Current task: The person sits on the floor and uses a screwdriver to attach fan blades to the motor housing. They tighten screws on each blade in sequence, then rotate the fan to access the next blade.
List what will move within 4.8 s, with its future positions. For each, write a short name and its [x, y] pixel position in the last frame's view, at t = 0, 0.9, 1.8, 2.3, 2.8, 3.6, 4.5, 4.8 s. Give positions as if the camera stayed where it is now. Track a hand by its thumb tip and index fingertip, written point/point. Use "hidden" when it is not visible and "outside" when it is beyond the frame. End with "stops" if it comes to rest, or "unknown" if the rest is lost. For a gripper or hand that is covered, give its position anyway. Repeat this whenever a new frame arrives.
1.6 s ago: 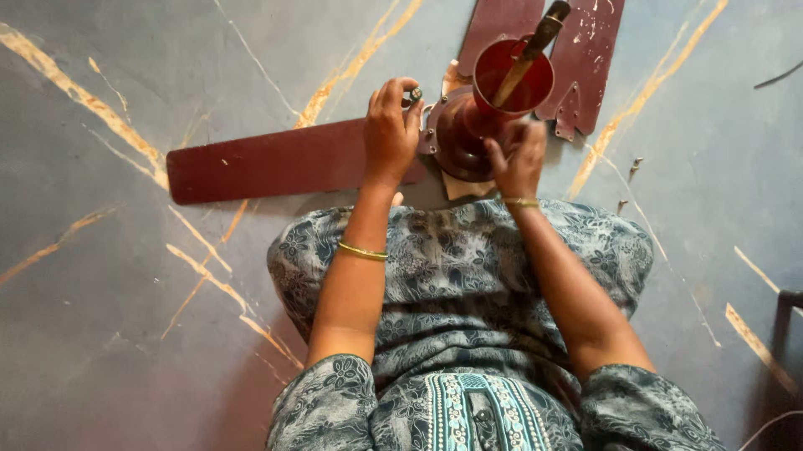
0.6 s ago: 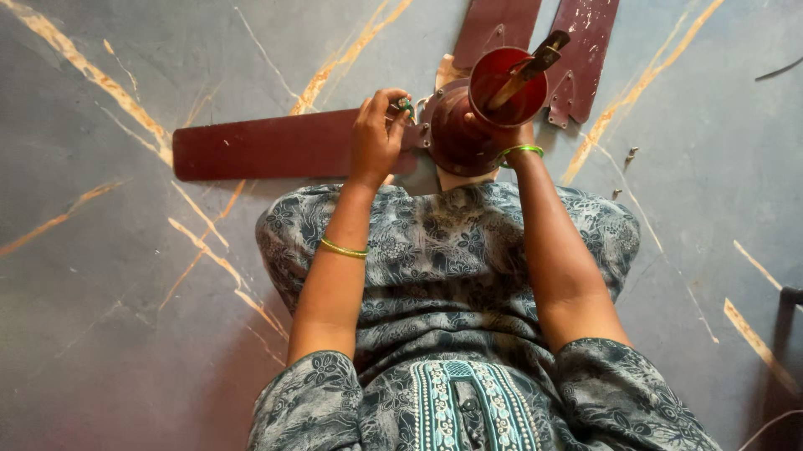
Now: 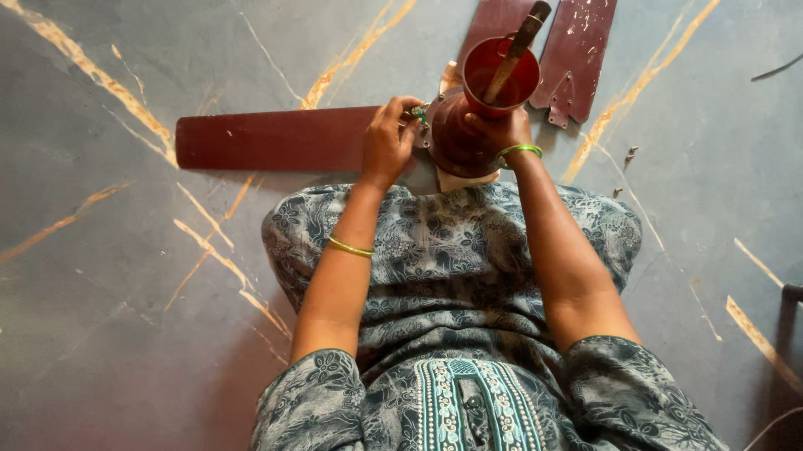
green-handled screwdriver: [418, 113] [434, 118] [465, 146] [485, 167] [516, 191] [530, 213] [558, 242] [577, 234]
left hand: [418, 119]/[415, 104] [432, 131]/[431, 107] [383, 184]/[373, 193] [341, 170]/[342, 170] [383, 187]/[390, 176] [357, 181]/[356, 170] [383, 216]/[389, 220] [357, 207]/[368, 213]
right hand: [470, 119]/[487, 103] [432, 129]/[430, 112] [453, 150]/[454, 141] [469, 175]/[468, 164] [495, 194]/[498, 183] [507, 215]/[506, 208] [527, 244]/[527, 240] [549, 242]/[542, 231]

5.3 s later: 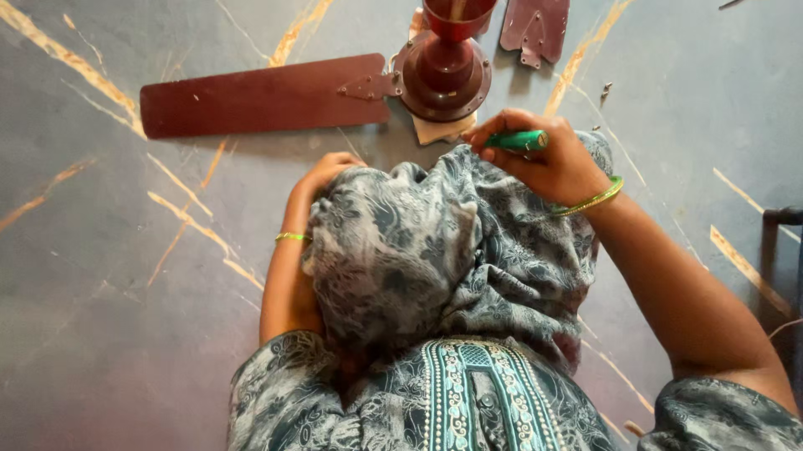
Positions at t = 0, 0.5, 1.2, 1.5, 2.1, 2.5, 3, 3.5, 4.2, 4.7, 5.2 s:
green-handled screwdriver: [512, 140] [483, 115] [415, 59] [409, 46] [406, 48] [403, 48] [393, 52] [396, 50] [415, 90] [462, 102] [473, 106]
left hand: [361, 164]/[361, 169] [331, 118]/[334, 112] [402, 13]/[397, 6] [404, 43]/[409, 17] [401, 53]/[407, 27] [395, 48]/[404, 26] [397, 53]/[393, 35] [400, 51]/[396, 33] [383, 111]/[374, 72] [388, 171]/[390, 166] [405, 184]/[409, 174]
right hand: [483, 156]/[479, 143] [458, 136]/[456, 126] [404, 71]/[405, 55] [403, 64]/[403, 52] [407, 64]/[406, 52] [402, 66]/[407, 67] [394, 66]/[396, 55] [392, 70]/[398, 69] [403, 94]/[403, 89] [443, 105]/[446, 101] [452, 111]/[455, 107]

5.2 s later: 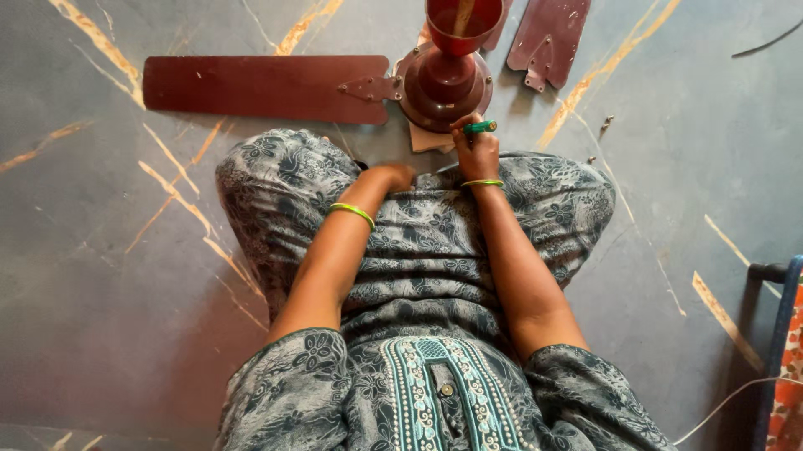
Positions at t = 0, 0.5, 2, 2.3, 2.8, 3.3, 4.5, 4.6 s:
green-handled screwdriver: [478, 128] [472, 129] [459, 141] [462, 140] [461, 138] [457, 139] [418, 73] [419, 71]
left hand: [396, 190]/[401, 181] [421, 187]/[424, 171] [430, 196]/[419, 184] [432, 186]/[430, 165] [437, 184]/[426, 186] [430, 183]/[420, 189] [417, 89]/[432, 41] [415, 82]/[433, 40]
right hand: [456, 129]/[459, 125] [451, 126]/[454, 124] [436, 133]/[437, 127] [438, 130]/[440, 124] [436, 130]/[438, 126] [431, 133]/[435, 129] [405, 94]/[405, 87] [407, 94]/[409, 85]

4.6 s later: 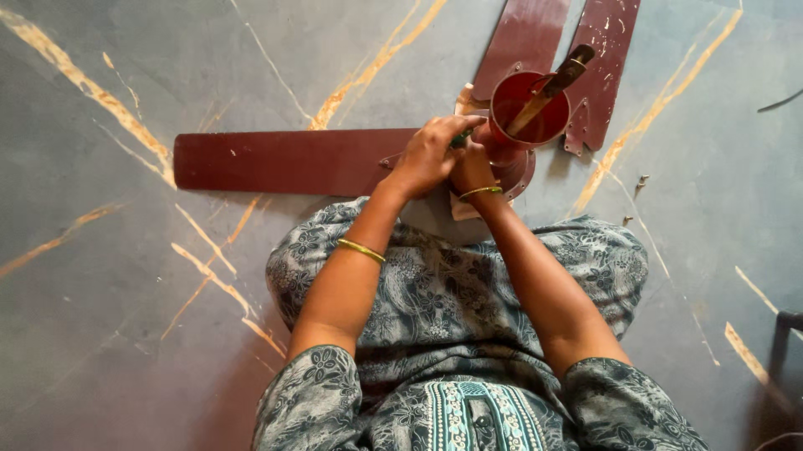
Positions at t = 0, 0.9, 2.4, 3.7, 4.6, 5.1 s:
left hand: [460, 151]/[478, 116] [455, 133]/[472, 112] [452, 134]/[467, 117] [448, 139]/[466, 125] [463, 140]/[452, 125] [452, 140]/[467, 117]

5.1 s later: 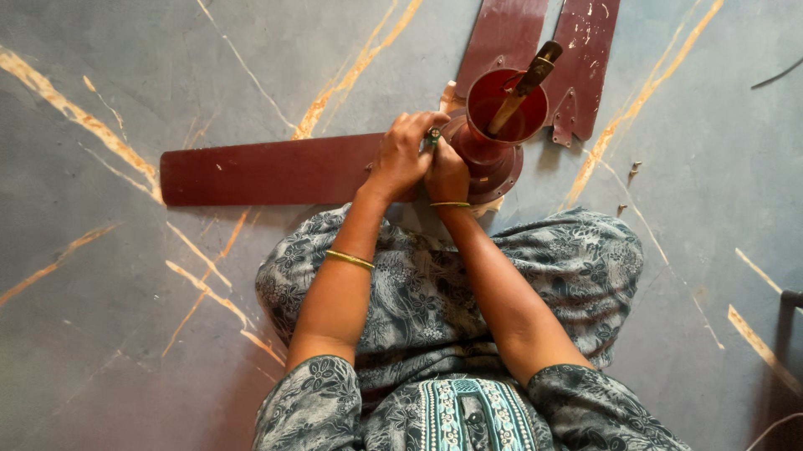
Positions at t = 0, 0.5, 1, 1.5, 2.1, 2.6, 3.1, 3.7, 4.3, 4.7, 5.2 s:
green-handled screwdriver: [432, 137] [431, 134] [428, 132] [427, 132] [430, 136] [432, 140] [435, 148] [433, 142] [431, 148] [454, 175] [478, 177]
left hand: [430, 144]/[443, 120] [429, 142]/[439, 126] [430, 139]/[435, 124] [428, 139]/[435, 124] [431, 142]/[435, 126] [432, 144]/[430, 132] [432, 152]/[446, 131] [434, 146]/[437, 135] [442, 153]/[435, 138] [424, 180]/[426, 151] [427, 190]/[426, 174]
right hand: [430, 146]/[428, 137] [429, 150]/[429, 142] [434, 156]/[427, 143] [434, 157]/[427, 144] [433, 159]/[428, 146] [431, 157]/[431, 154] [433, 158]/[431, 147] [430, 157]/[431, 149] [428, 162]/[431, 156] [443, 180]/[442, 173] [471, 183]/[473, 178]

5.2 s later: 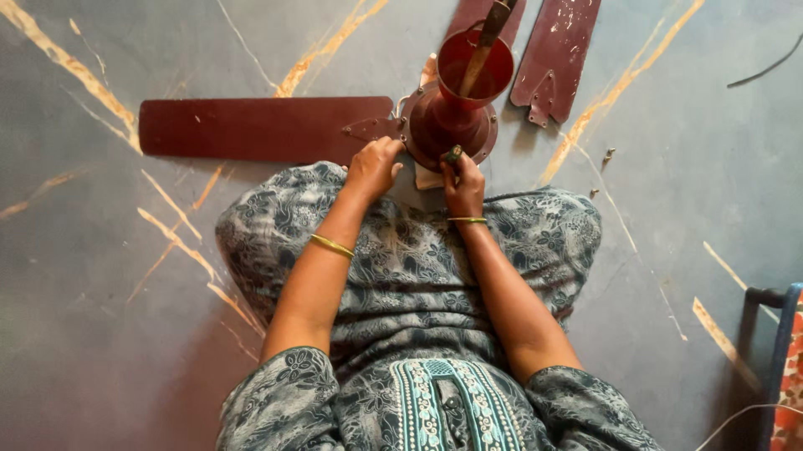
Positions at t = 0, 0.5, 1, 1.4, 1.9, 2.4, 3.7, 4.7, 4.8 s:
green-handled screwdriver: [452, 155] [431, 168] [393, 130] [385, 103] [388, 100] [397, 104] [383, 118] stops
maroon fan blade: [267, 129] [267, 129] [267, 129] [255, 132] [247, 129] [241, 126] [233, 129] stops
left hand: [401, 167]/[400, 150] [432, 181]/[431, 157] [410, 136]/[403, 129] [399, 110]/[390, 98] [399, 111]/[382, 88] [396, 117]/[392, 104] [391, 126]/[386, 115] stops
right hand: [444, 161]/[447, 156] [434, 175]/[436, 164] [432, 175]/[432, 161] [430, 176]/[429, 164] [427, 174]/[425, 164] [415, 170]/[413, 162] [388, 112]/[386, 100] [388, 116]/[381, 109] [388, 117]/[379, 111]

